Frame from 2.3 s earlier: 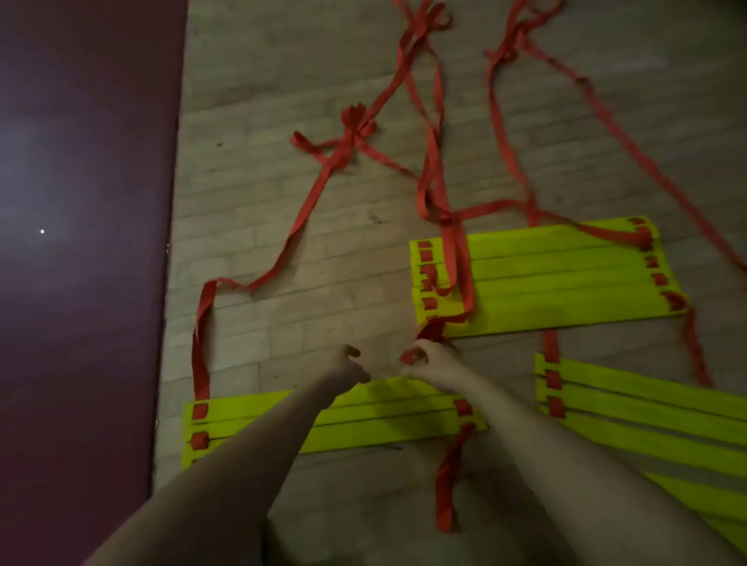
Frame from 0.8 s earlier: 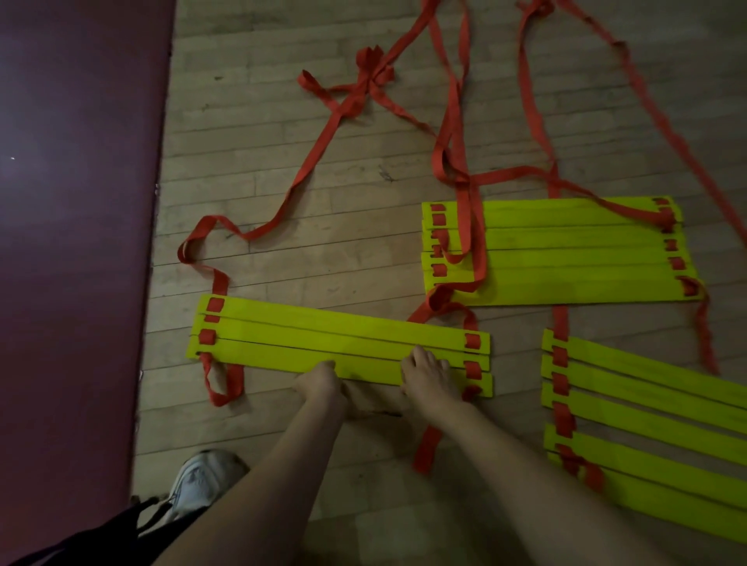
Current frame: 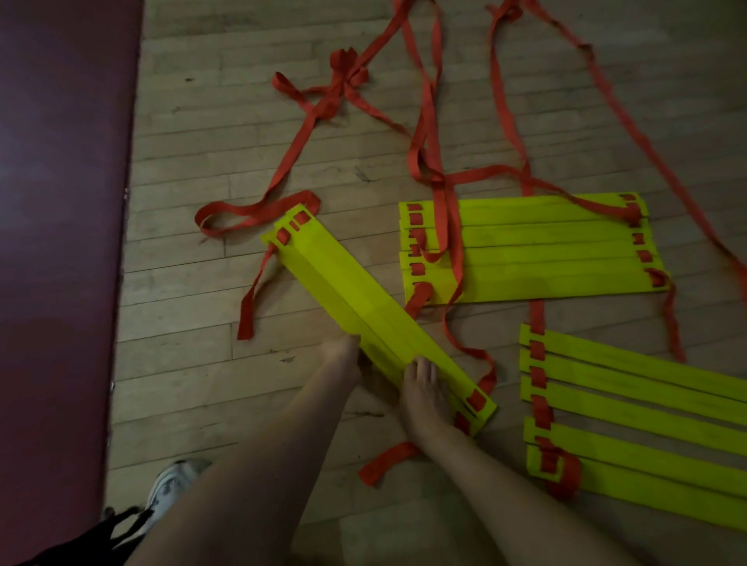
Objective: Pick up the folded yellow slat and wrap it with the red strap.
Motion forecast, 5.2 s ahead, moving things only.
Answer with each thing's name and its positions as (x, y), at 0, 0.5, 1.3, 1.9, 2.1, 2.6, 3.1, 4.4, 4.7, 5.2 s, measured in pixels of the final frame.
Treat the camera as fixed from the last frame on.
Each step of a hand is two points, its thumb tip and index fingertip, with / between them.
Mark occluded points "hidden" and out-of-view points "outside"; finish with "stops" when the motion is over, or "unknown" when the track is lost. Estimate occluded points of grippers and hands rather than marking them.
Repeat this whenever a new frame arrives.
yellow slat bundle with red strap: (376, 321) (378, 330) (355, 229) outside hidden hidden hidden hidden hidden hidden
left hand: (365, 339)/(362, 342) (366, 334)/(378, 331) (429, 244)/(439, 256) outside outside outside outside outside outside/(684, 3) unknown
right hand: (408, 381)/(406, 364) (408, 372)/(426, 353) (467, 360)/(472, 290) outside outside/(689, 194) outside outside unknown

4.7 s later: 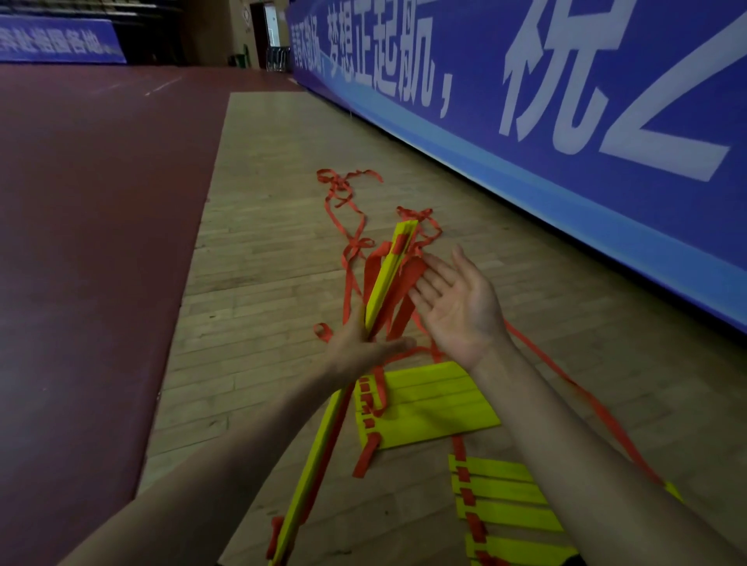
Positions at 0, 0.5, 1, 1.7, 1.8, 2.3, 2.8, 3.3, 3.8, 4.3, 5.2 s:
yellow slat bundle with red strap: (354, 368) (334, 360) (333, 367) (323, 367) (323, 364) (323, 361) (314, 354) (312, 358) (279, 385) (309, 379) (253, 399)
left hand: (413, 336)/(384, 316) (392, 309)/(380, 354) (396, 324)/(375, 363) (396, 337)/(363, 368) (395, 332)/(365, 351) (391, 344)/(376, 330) (389, 322)/(358, 342) (388, 323)/(353, 344) (386, 323)/(353, 368) (391, 326)/(379, 343) (391, 322)/(351, 356)
right hand: (447, 249)/(419, 258) (417, 292)/(435, 247) (416, 296)/(410, 291) (396, 357)/(402, 340) (397, 354)/(406, 313) (411, 335)/(413, 341) (413, 344)/(424, 293) (415, 317)/(420, 320) (427, 329)/(425, 331) (430, 321)/(429, 321) (434, 317)/(447, 315)

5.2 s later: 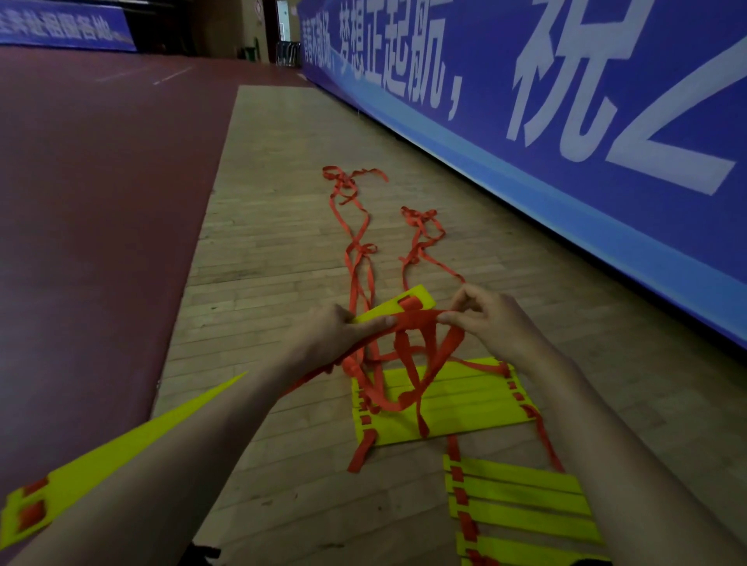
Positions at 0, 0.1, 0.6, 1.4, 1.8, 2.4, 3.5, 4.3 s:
yellow slat bundle with red strap: (257, 389) (252, 387) (275, 390) (256, 387) (242, 384) (228, 363) (261, 394) (227, 390)
left hand: (394, 320)/(353, 351) (396, 326)/(355, 356) (403, 319)/(370, 358) (391, 306)/(359, 345) (387, 308)/(352, 344) (393, 330)/(348, 328) (378, 325)/(364, 345) (377, 325)/(335, 360)
right hand: (437, 317)/(450, 315) (441, 308)/(450, 309) (439, 288)/(436, 292) (460, 287)/(458, 305) (416, 297)/(411, 308) (414, 294)/(408, 317) (409, 333)/(399, 348) (400, 337)/(398, 334)

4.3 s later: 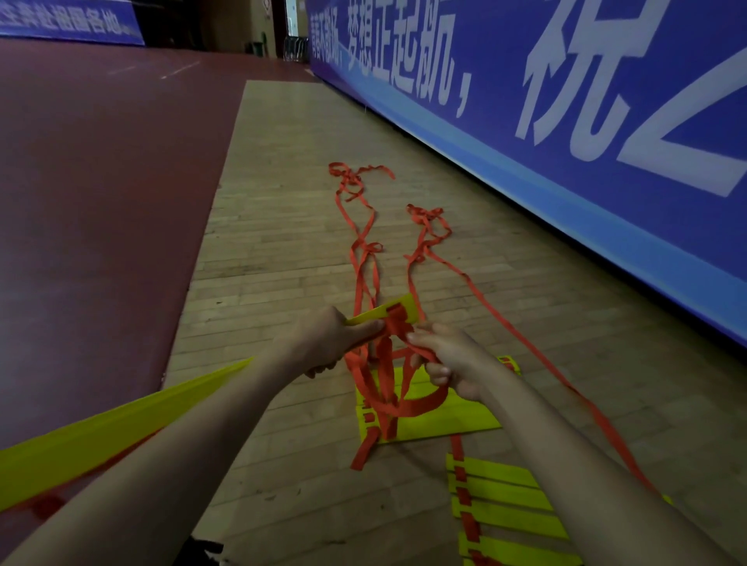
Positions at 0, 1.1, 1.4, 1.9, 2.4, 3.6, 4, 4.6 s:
yellow slat bundle with red strap: (233, 385) (219, 387) (217, 388) (234, 376) (306, 393) (306, 394) (297, 384) (284, 386)
left hand: (384, 322)/(341, 357) (388, 343)/(338, 353) (390, 348)/(346, 356) (395, 349)/(357, 349) (398, 367)/(382, 344) (399, 329)/(400, 327) (401, 349)/(395, 351) (393, 349)/(390, 350)
right hand: (407, 335)/(405, 332) (403, 343)/(407, 369) (398, 358)/(411, 377) (412, 326)/(404, 353) (418, 312)/(423, 323) (405, 309)/(407, 326) (415, 345)/(394, 311) (413, 344)/(419, 324)

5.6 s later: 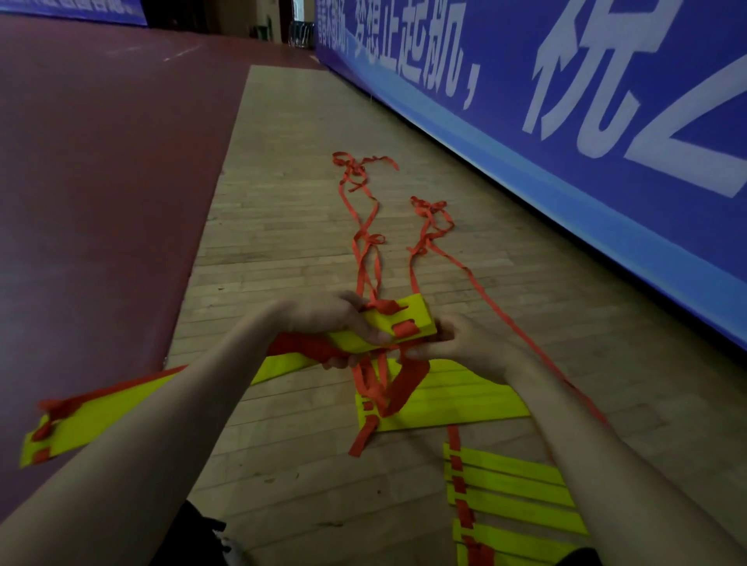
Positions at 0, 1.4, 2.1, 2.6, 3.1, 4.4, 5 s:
yellow slat bundle with red strap: (257, 368) (303, 358) (316, 350) (301, 348) (292, 350) (277, 352) (336, 343)
left hand: (391, 350)/(381, 352) (408, 306)/(402, 294) (391, 309)/(390, 307) (383, 311)/(383, 312) (384, 306)/(377, 303) (389, 293)/(399, 263) (415, 320)/(416, 267)
right hand: (406, 359)/(391, 337) (426, 270)/(426, 287) (462, 285)/(436, 293) (428, 321)/(434, 312) (422, 300)/(414, 304) (420, 293)/(415, 310) (432, 274)/(429, 293)

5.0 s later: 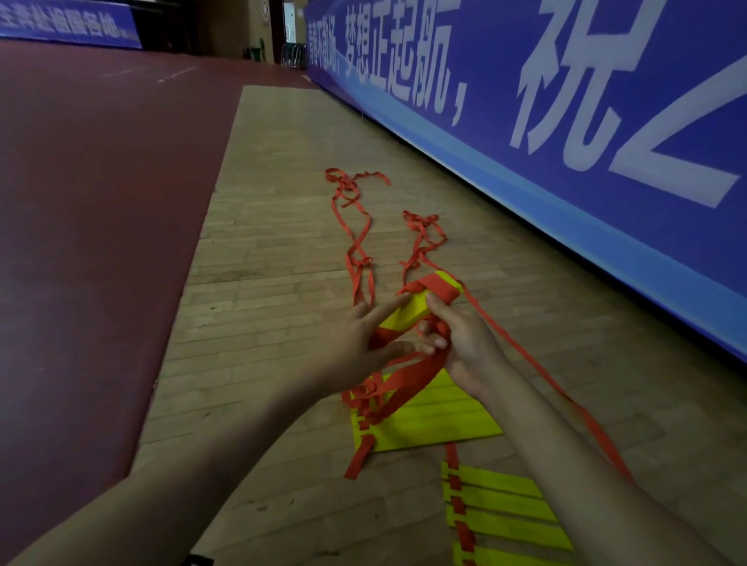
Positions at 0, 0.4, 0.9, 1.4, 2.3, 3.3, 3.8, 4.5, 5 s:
yellow slat bundle with red strap: (327, 368) (318, 384) (285, 368) (275, 365) (305, 382) (299, 374) (276, 369) (323, 378) (327, 378)
left hand: (407, 341)/(406, 288) (381, 334)/(393, 335) (362, 327)/(367, 324) (348, 315)/(350, 316) (391, 328)/(379, 332) (369, 323)/(371, 320) (374, 314)/(367, 302) (393, 327)/(397, 324) (380, 328)/(385, 344)
right hand: (423, 295)/(420, 314) (413, 292)/(409, 310) (413, 337)/(416, 331) (406, 326)/(411, 334) (411, 293)/(422, 318) (410, 326)/(401, 341) (399, 306)/(409, 336) (418, 291)/(419, 310) (417, 289)/(417, 300)

